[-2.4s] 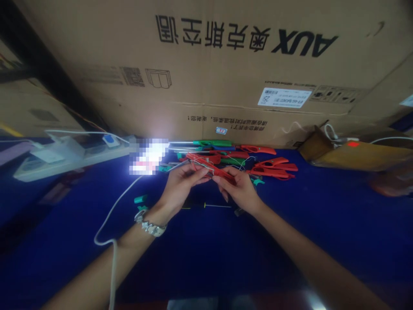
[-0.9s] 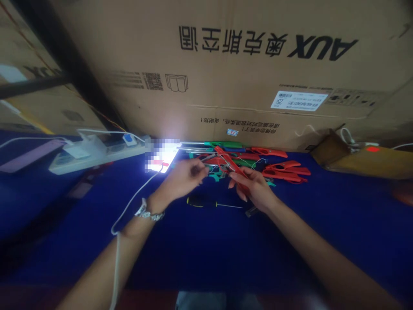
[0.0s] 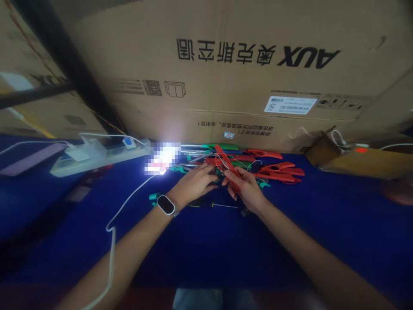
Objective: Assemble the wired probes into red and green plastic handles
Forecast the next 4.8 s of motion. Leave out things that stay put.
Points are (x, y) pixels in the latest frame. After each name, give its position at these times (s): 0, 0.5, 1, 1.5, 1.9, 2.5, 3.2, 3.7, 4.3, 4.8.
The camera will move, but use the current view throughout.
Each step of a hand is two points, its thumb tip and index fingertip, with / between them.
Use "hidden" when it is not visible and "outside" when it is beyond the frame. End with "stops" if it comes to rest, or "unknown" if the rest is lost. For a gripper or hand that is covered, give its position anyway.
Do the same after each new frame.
small green plastic trigger: (215, 179) (213, 178) (213, 169) (215, 167) (215, 168) (215, 167) (215, 167) (207, 172) (216, 165) (216, 169)
left hand: (216, 186)/(218, 184) (213, 185)/(218, 184) (211, 166)/(215, 164) (216, 168)/(217, 162) (215, 166)/(216, 163) (214, 164)/(214, 162) (217, 164)/(208, 167) (212, 159)/(207, 167) (217, 166)/(213, 163) (217, 167)/(216, 166)

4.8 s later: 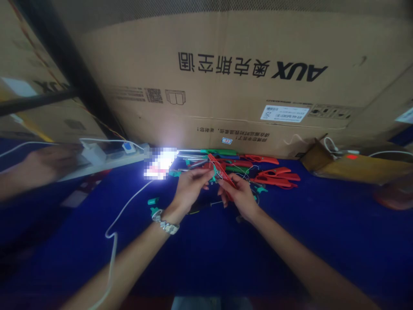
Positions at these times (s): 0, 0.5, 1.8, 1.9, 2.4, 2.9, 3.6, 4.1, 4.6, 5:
left hand: (216, 173)/(214, 171) (215, 171)/(215, 174) (219, 171)/(211, 167) (219, 172)/(211, 168) (215, 169)/(207, 168) (217, 173)/(211, 170) (219, 175)/(216, 176) (219, 176)/(218, 178) stops

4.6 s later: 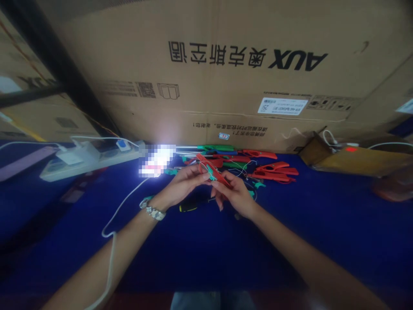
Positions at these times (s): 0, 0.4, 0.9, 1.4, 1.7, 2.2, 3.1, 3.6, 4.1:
left hand: (212, 176)/(213, 176) (214, 174)/(212, 176) (214, 171)/(213, 174) (212, 175)/(209, 175) (210, 177)/(208, 177) (214, 175)/(210, 176) (214, 172)/(207, 174) (217, 176)/(207, 176) (213, 170)/(212, 168)
right hand: (213, 182)/(218, 184) (213, 181)/(218, 184) (213, 179)/(218, 182) (213, 181)/(218, 184) (212, 182)/(218, 185) (211, 181)/(216, 183) (220, 168)/(222, 171) (214, 169)/(213, 172) (216, 169)/(215, 172)

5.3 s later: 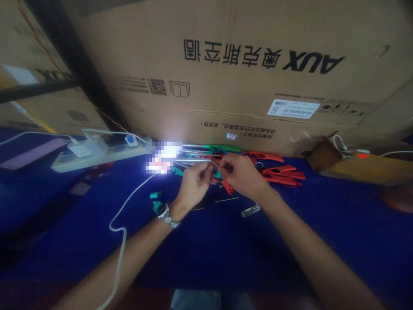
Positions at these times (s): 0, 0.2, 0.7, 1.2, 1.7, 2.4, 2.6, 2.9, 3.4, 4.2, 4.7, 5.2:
red plastic handle shell: (221, 175) (220, 174) (222, 172) (221, 170) (219, 171) (216, 166) (214, 166) (214, 166) (213, 166) (214, 165) (216, 165) (219, 169)
small green plastic trigger: (217, 175) (217, 174) (216, 172) (214, 169) (212, 166) (209, 164) (208, 161) (208, 161) (207, 161) (210, 163) (213, 166) (216, 166)
left hand: (215, 167)/(216, 175) (216, 168)/(217, 172) (222, 176)/(220, 167) (222, 173)/(221, 155) (220, 170)/(217, 161) (216, 167)/(211, 157) (216, 165)/(210, 154) (216, 165)/(210, 153) (214, 164)/(208, 154) (217, 166)/(212, 156) (221, 169)/(217, 162) (222, 170)/(219, 162)
right hand: (223, 168)/(222, 173) (220, 168)/(222, 172) (214, 171)/(220, 167) (213, 166)/(222, 165) (220, 174)/(219, 165) (223, 176)/(223, 170) (223, 174)/(222, 172) (229, 175)/(223, 165) (227, 172)/(223, 169) (223, 172)/(223, 168) (221, 168)/(219, 172) (225, 169)/(221, 173)

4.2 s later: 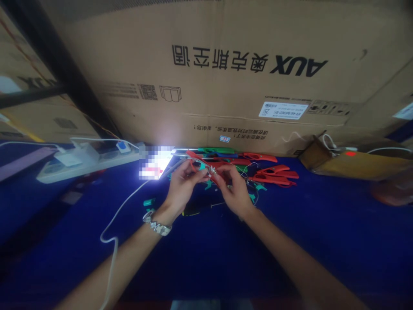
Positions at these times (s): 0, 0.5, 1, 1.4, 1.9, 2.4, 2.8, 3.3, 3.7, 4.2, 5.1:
red plastic handle shell: (208, 170) (209, 169) (213, 173) (210, 176) (207, 178) (206, 178) (208, 177) (208, 177) (208, 176) (209, 176) (214, 177)
small green plastic trigger: (203, 167) (206, 170) (209, 170) (206, 172) (202, 176) (201, 175) (202, 175) (202, 176) (201, 175) (200, 176) (208, 186)
wired metal probe tube: hidden hidden hidden (175, 158) (159, 142) (156, 141) (157, 146) (159, 147) (159, 147) (169, 150) (182, 173)
left hand: (210, 170)/(205, 160) (214, 173)/(210, 166) (215, 174)/(212, 166) (192, 155)/(201, 158) (187, 151)/(191, 150) (186, 150)/(189, 148) (188, 151)/(189, 149) (190, 153)/(190, 152) (188, 153)/(189, 153) (191, 156)/(192, 155) (202, 179)/(200, 177)
right hand: (217, 176)/(217, 172) (215, 172)/(213, 176) (218, 173)/(215, 177) (216, 177)/(216, 180) (210, 182)/(209, 183) (211, 181)/(210, 183) (211, 181)/(211, 182) (211, 182)/(209, 181) (213, 180)/(210, 180) (214, 179)/(211, 181) (220, 177)/(218, 180)

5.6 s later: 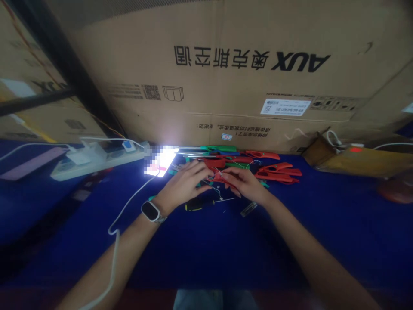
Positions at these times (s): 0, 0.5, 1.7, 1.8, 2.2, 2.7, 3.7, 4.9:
red plastic handle shell: (218, 175) (223, 168) (211, 171) (210, 171) (211, 174) (210, 174) (209, 176) (205, 179)
wired metal probe tube: (187, 168) (190, 166) (174, 155) (167, 152) (160, 147) (170, 156) (175, 161) (167, 155)
left hand: (210, 186)/(212, 179) (207, 179)/(197, 190) (192, 154)/(190, 155) (193, 153)/(189, 154) (195, 152)/(187, 154) (195, 151)/(190, 158) (200, 158)/(195, 161) (195, 159)/(192, 163)
right hand: (221, 175)/(219, 177) (226, 166)/(223, 168) (215, 175)/(215, 173) (215, 175)/(214, 174) (217, 175)/(213, 173) (214, 179)/(210, 176) (219, 183)/(213, 183) (204, 185)/(208, 185)

